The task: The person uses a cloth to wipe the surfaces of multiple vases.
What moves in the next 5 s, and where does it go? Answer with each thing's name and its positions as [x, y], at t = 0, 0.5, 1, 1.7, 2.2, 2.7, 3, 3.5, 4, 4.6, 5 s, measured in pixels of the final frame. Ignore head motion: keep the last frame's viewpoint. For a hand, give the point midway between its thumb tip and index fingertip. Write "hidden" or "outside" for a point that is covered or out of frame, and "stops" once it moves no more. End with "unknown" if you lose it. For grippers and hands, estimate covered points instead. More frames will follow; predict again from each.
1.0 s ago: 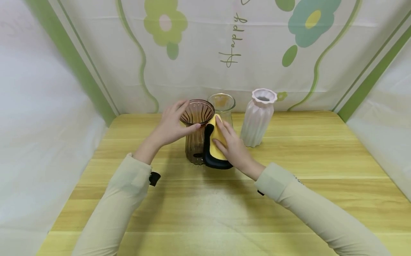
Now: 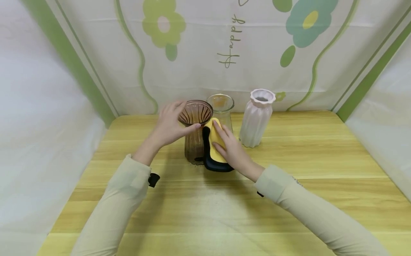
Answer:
yellow and black cleaning cloth: [216, 146] [217, 152] [218, 153] [217, 152] [218, 152] [215, 146] [215, 151] [219, 157] [214, 146] [216, 153] [220, 158]
right hand: [212, 132] [210, 139] [213, 141] [211, 139] [212, 139] [210, 132] [210, 138] [213, 144] [211, 131] [211, 140] [213, 145]

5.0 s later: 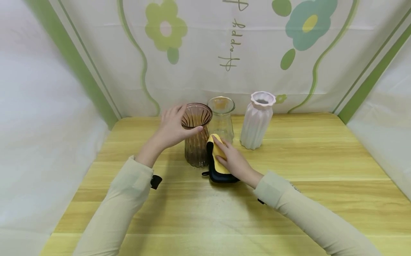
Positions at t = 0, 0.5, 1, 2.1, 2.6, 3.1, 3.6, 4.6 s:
brown ribbed glass vase: [196, 137] [191, 133] [183, 125] [177, 119] stops
yellow and black cleaning cloth: [221, 159] [222, 156] [229, 154] [239, 149] [240, 151] [242, 152] [241, 154] [240, 151]
left hand: [193, 114] [185, 110] [175, 103] [169, 95] [173, 89] [214, 98] [220, 103] [217, 106]
right hand: [213, 147] [217, 144] [226, 142] [236, 137] [237, 139] [239, 140] [238, 142] [237, 138]

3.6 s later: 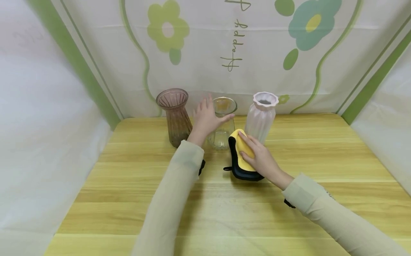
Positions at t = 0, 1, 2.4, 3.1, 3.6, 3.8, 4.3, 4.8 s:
clear glass vase: [222, 125] [220, 128] [217, 137] stops
yellow and black cleaning cloth: [243, 155] [242, 152] [239, 147] [235, 151] [237, 156] [236, 153] [236, 153] [239, 157]
left hand: [222, 104] [219, 107] [216, 118] [217, 121] [218, 120] stops
right hand: [240, 143] [240, 139] [237, 132] [232, 138] [234, 145] [233, 140] [234, 140] [234, 144]

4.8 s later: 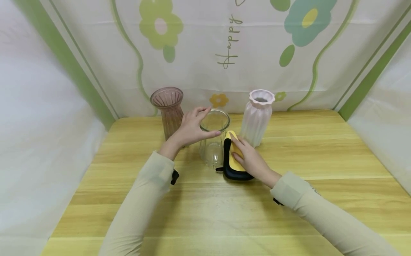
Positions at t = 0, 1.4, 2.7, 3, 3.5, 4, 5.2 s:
yellow and black cleaning cloth: [236, 156] [232, 150] [231, 150] [235, 155] [232, 149] [232, 153] [232, 153]

